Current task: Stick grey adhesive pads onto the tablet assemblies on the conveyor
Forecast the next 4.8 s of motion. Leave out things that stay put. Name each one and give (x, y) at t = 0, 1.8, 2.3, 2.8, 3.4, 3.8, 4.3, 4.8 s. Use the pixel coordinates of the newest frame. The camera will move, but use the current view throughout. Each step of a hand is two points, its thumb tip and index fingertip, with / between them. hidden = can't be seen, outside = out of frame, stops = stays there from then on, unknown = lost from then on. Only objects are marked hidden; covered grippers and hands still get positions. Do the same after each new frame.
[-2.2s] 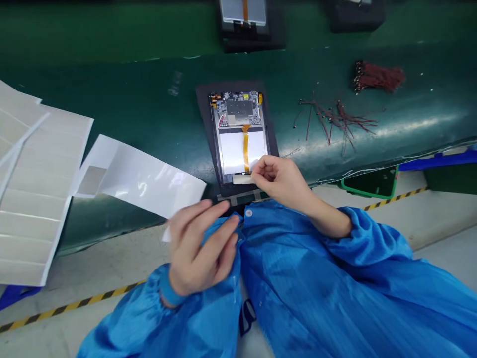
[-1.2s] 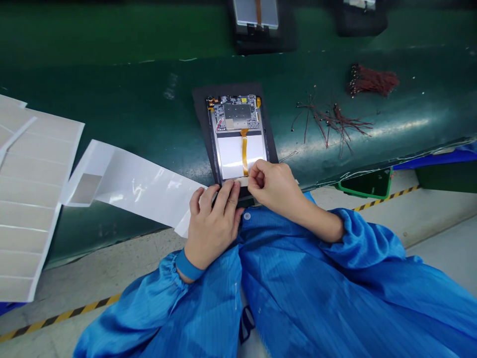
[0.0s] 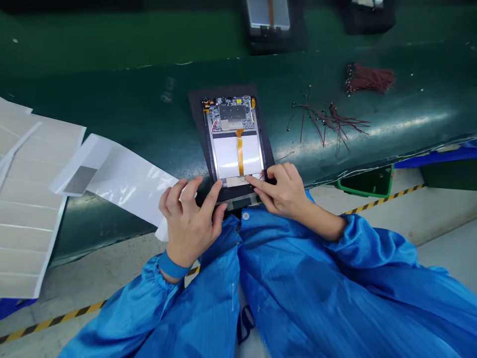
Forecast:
open tablet assembly on black foam tray: (270, 17) (270, 17) outside (229, 129) (251, 143) (260, 143) (256, 139) (256, 139)
grey adhesive pad: (236, 181) (252, 6) stops
thin red and black wire: hidden hidden hidden hidden hidden (286, 118) (280, 141) (269, 175)
left hand: (227, 204)/(225, 182) (219, 36)/(209, 43) outside/(294, 5) (268, 124)/(228, 124) (261, 205)/(274, 180) (274, 196)/(288, 181) (295, 147)/(280, 152) (262, 178)/(260, 170)
right hand: (253, 190)/(241, 178) outside/(327, 4) outside outside (351, 103)/(345, 102) (291, 120)/(287, 124) (280, 146)/(278, 150) (286, 167)/(284, 173)

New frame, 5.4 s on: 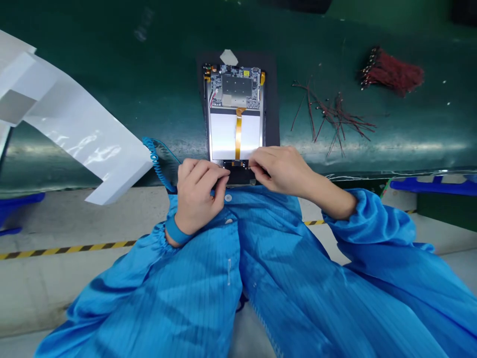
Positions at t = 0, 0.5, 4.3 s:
grey adhesive pad: (14, 106) (14, 106) (254, 152)
left hand: (225, 178)/(229, 177) (233, 181)/(241, 177) (211, 196)/(221, 183)
right hand: (252, 168)/(252, 171) (253, 170)/(250, 172) (260, 155)/(263, 160)

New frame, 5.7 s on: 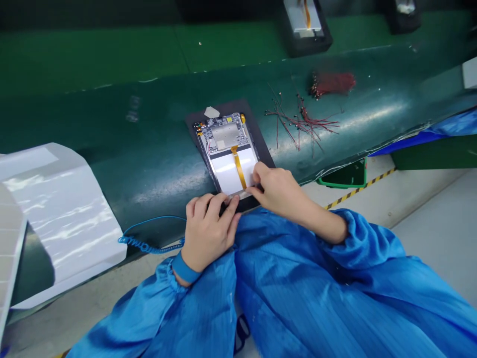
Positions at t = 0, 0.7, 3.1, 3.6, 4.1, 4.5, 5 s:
open tablet assembly on black foam tray: (230, 155) (238, 158) outside stops
open tablet assembly on black foam tray: hidden outside hidden (200, 159) stops
grey adhesive pad: (243, 195) (197, 18) (197, 18) (197, 18) hidden hidden hidden
thin red and black wire: hidden hidden (262, 117) (249, 166) (216, 204) (227, 203) (226, 203)
left hand: (239, 212)/(241, 196) (239, 200)/(232, 175) unknown
right hand: (250, 188)/(254, 183) (268, 201)/(272, 159) (267, 118)/(261, 121) (253, 163)/(251, 169) (228, 196)/(232, 198) (231, 200)/(234, 205) (230, 199)/(235, 202)

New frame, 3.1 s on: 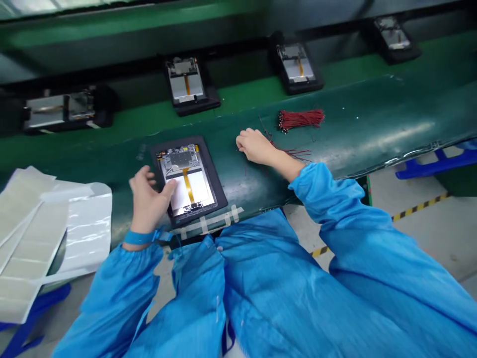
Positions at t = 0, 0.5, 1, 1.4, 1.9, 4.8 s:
thin red and black wire: (239, 147) (214, 186) (193, 211) (200, 211) (202, 212) hidden
right hand: (243, 148)/(240, 150) (215, 184)/(218, 187) (201, 206)/(207, 208) (201, 210)/(204, 213) (202, 209)/(211, 212) unknown

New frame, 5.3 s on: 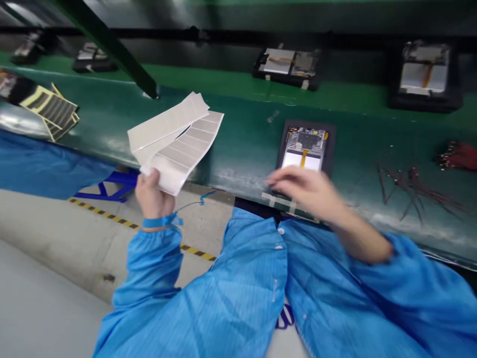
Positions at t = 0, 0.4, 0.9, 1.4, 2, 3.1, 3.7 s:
sheet of grey adhesive pads: (185, 152) (204, 158) (226, 170) (228, 173) (229, 171) (235, 162) (235, 162)
grey adhesive pad: hidden hidden (232, 179) (236, 177) (235, 173) (292, 185) (289, 183)
left hand: (158, 160)/(157, 172) (193, 184)/(201, 177) (224, 177)/(222, 179) (232, 179)/(226, 185) (229, 173)/(223, 183) unknown
right hand: (262, 182)/(259, 174) (216, 195)/(215, 184) (238, 177)/(241, 175) (248, 172)/(245, 172) (250, 167)/(240, 164) (296, 183)/(299, 187) (297, 183)/(298, 186)

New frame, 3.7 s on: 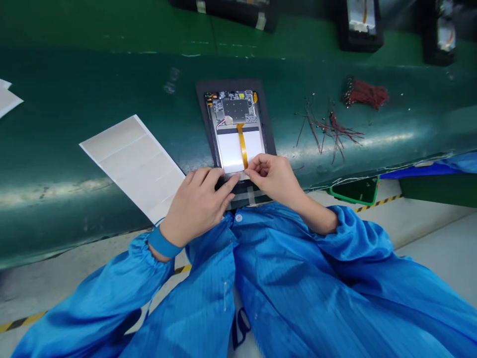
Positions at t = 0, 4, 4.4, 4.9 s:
open tablet assembly on taped black foam tray: (227, 10) (227, 10) (272, 134) (258, 126)
grey adhesive pad: (239, 176) (262, 4) stops
thin red and black wire: hidden hidden (311, 100) (287, 135)
left hand: (230, 195)/(237, 175) (238, 195)/(244, 157) (278, 190)/(284, 180) (288, 141)/(283, 137)
right hand: (247, 172)/(250, 176) (316, 111)/(310, 108) (312, 97)/(306, 98) (294, 131)/(291, 138)

